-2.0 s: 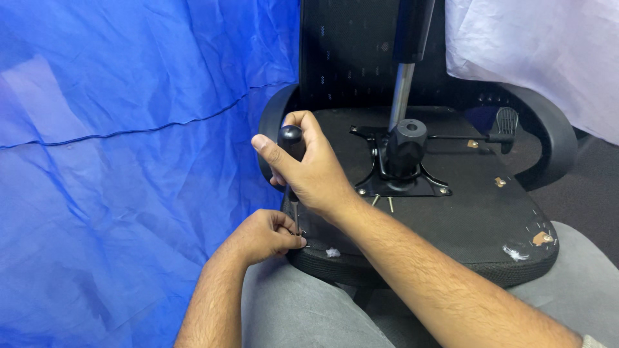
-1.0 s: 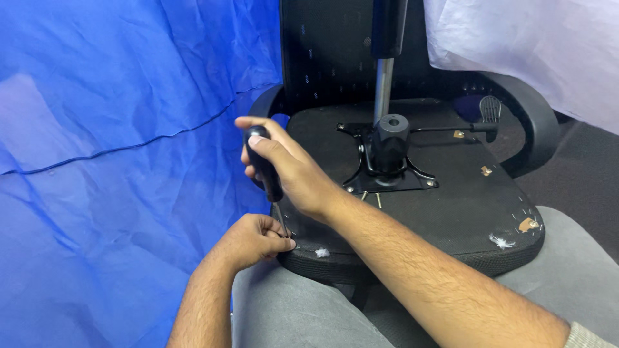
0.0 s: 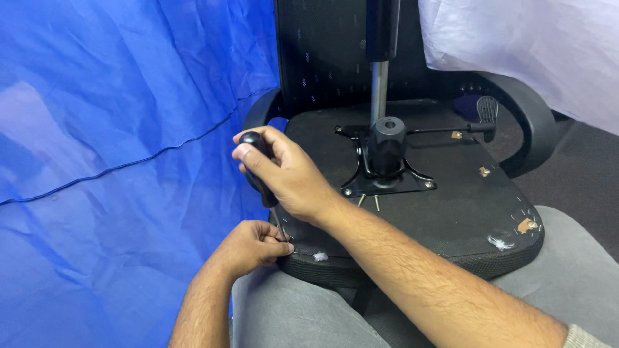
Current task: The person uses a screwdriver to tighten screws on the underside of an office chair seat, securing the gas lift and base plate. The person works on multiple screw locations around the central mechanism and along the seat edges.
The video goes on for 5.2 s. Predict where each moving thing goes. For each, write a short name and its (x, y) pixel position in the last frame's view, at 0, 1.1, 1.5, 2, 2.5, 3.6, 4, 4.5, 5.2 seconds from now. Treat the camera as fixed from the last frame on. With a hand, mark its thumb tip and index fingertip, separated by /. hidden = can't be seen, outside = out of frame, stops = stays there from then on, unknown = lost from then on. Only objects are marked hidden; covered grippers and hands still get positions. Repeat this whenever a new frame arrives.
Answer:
black-handled screwdriver: (265, 186) (274, 186) (273, 187) (273, 183) (280, 188) (275, 183) (278, 181) (277, 182) (268, 189)
right hand: (240, 150)/(236, 139) (234, 157)/(257, 142) (233, 158)/(257, 151) (241, 162)/(261, 143) (254, 147)/(261, 136) (259, 153)/(253, 135) (265, 142)/(257, 128) (267, 140)/(255, 130) (239, 165)/(247, 144)

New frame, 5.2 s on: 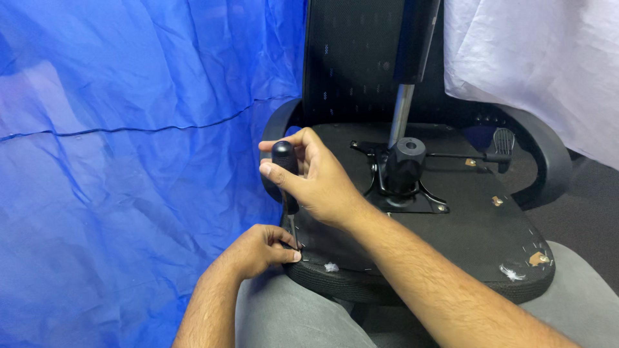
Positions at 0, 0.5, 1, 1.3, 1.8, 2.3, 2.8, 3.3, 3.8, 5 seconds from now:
right hand: (265, 166)/(272, 147) (272, 161)/(279, 147) (271, 153)/(282, 137) (284, 143)/(277, 131) (269, 155)/(268, 142) (271, 160)/(272, 140) (296, 138)/(275, 127) (284, 150)/(272, 135) (268, 150)/(257, 124) (261, 177)/(267, 121)

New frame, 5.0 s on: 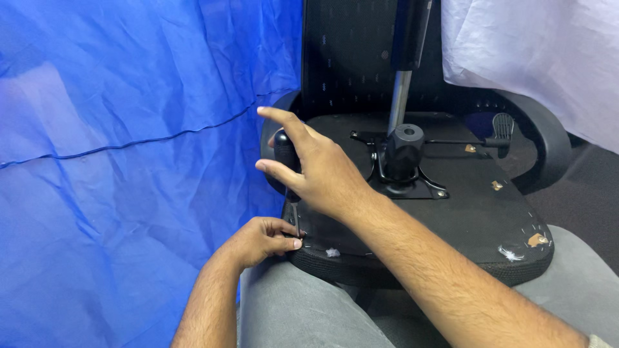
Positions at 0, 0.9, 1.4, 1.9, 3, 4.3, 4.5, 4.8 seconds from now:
right hand: (258, 167)/(263, 111) (266, 159)/(265, 131) (272, 166)/(254, 136) (259, 168)/(259, 135) (269, 159)/(255, 139) (280, 155)/(268, 130) (273, 152)/(280, 121) (278, 153)/(268, 122)

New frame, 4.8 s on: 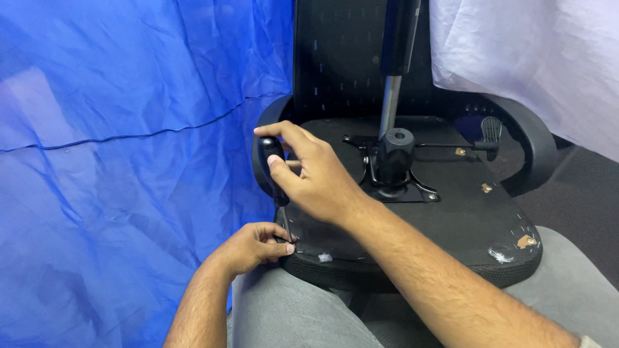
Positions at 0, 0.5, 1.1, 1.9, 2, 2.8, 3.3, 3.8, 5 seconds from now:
black-handled screwdriver: (278, 187) (272, 191) (282, 185) (367, 132) (368, 131) (402, 143) (337, 146) (314, 151) (314, 152)
brass-colored screw: (292, 244) (293, 244) (289, 245) (285, 271) stops
brass-colored screw: hidden hidden hidden (371, 213) (371, 213) (376, 214) (299, 208) stops
left hand: (292, 249)/(292, 243) (291, 250)/(292, 243) (291, 248)/(291, 240) (293, 242)/(281, 251) (297, 249)/(280, 257) (379, 217)/(367, 207) (300, 203)/(297, 196) (300, 211)/(298, 200) (305, 213)/(301, 204)
right hand: (267, 160)/(257, 130) (256, 180)/(238, 143) (256, 171)/(272, 134) (355, 96)/(371, 96) (361, 93)/(377, 94) (393, 99)/(404, 102) (341, 108)/(360, 89) (313, 127)/(331, 99) (309, 133)/(327, 105)

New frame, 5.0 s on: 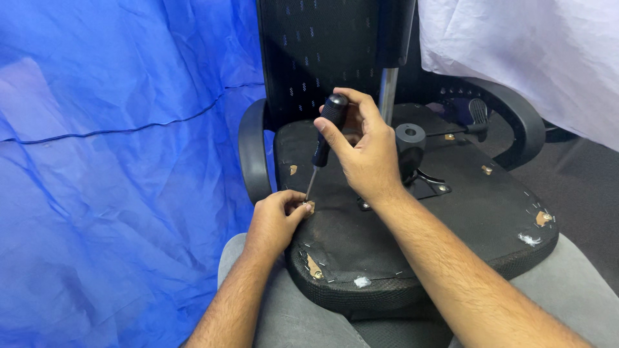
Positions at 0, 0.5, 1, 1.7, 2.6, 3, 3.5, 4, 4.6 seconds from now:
black-handled screwdriver: (324, 144) (298, 138) (297, 135) (292, 138) (293, 141) (299, 143) (294, 139) (289, 140) (280, 146)
brass-colored screw: (306, 203) (304, 203) (301, 202) (300, 202) (300, 202) (296, 204) (288, 202) stops
left hand: (311, 208)/(305, 199) (308, 209)/(300, 196) (312, 204)/(301, 202) (310, 205)/(300, 202) (310, 206)/(301, 204) (307, 205)/(296, 204) (301, 204)/(291, 206) stops
right hand: (319, 125)/(334, 95) (285, 97)/(278, 84) (282, 83)/(280, 82) (276, 101)/(281, 86) (271, 102)/(279, 99) (271, 107)/(277, 111) (295, 96)/(278, 95) (293, 99)/(274, 94) (252, 105)/(254, 114)

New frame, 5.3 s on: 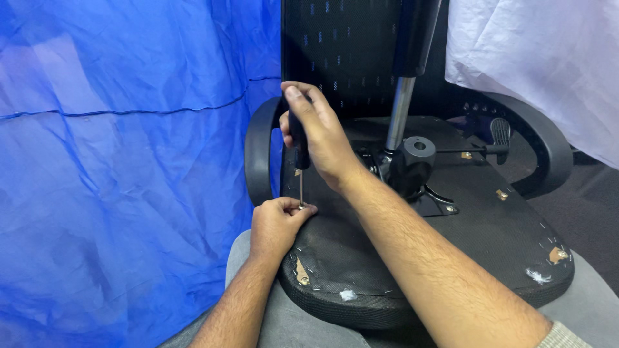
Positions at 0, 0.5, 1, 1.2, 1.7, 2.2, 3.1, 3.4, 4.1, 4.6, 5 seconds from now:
right hand: (293, 93)/(281, 91) (302, 99)/(285, 98) (301, 97)/(282, 101) (287, 108)/(295, 108) (286, 106)/(300, 102) (293, 98)/(293, 92) (294, 93)/(287, 89) (290, 91)/(281, 101) (295, 97)/(273, 96) (296, 94)/(272, 93) (289, 97)/(279, 94)

